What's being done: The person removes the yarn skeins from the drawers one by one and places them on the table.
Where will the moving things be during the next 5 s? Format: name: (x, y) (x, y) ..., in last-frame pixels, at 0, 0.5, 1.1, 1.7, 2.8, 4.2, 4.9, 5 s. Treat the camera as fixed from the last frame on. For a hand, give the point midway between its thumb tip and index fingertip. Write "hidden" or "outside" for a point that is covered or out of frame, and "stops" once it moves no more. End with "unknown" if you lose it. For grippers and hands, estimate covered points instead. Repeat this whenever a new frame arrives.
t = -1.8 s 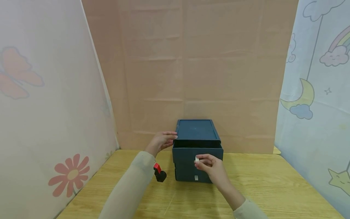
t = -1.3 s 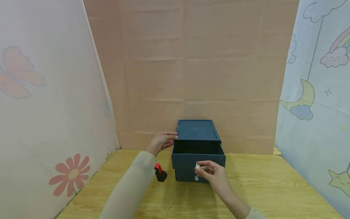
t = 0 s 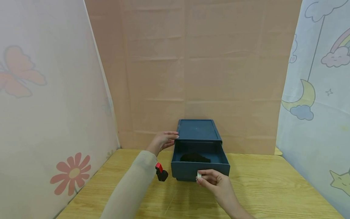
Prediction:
thin black yarn skein: (194, 157) (194, 157) (194, 157) (194, 157) (192, 157) (235, 139) (237, 165) (236, 167)
right hand: (201, 179) (202, 177) (215, 147) (198, 146) (197, 157) (241, 138) (244, 166) (243, 168)

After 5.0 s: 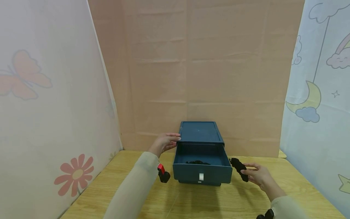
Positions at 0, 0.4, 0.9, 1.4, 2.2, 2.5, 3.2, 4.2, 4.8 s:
thin black yarn skein: (240, 169) (239, 178) (236, 180) stops
right hand: (247, 170) (243, 179) (241, 182) (241, 182) (240, 181) (241, 180) (250, 156) (203, 145) (195, 163)

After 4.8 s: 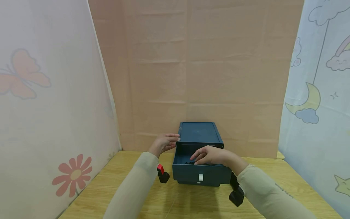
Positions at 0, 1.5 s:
thick black yarn skein: (196, 164) (207, 146)
right hand: (196, 164) (209, 141)

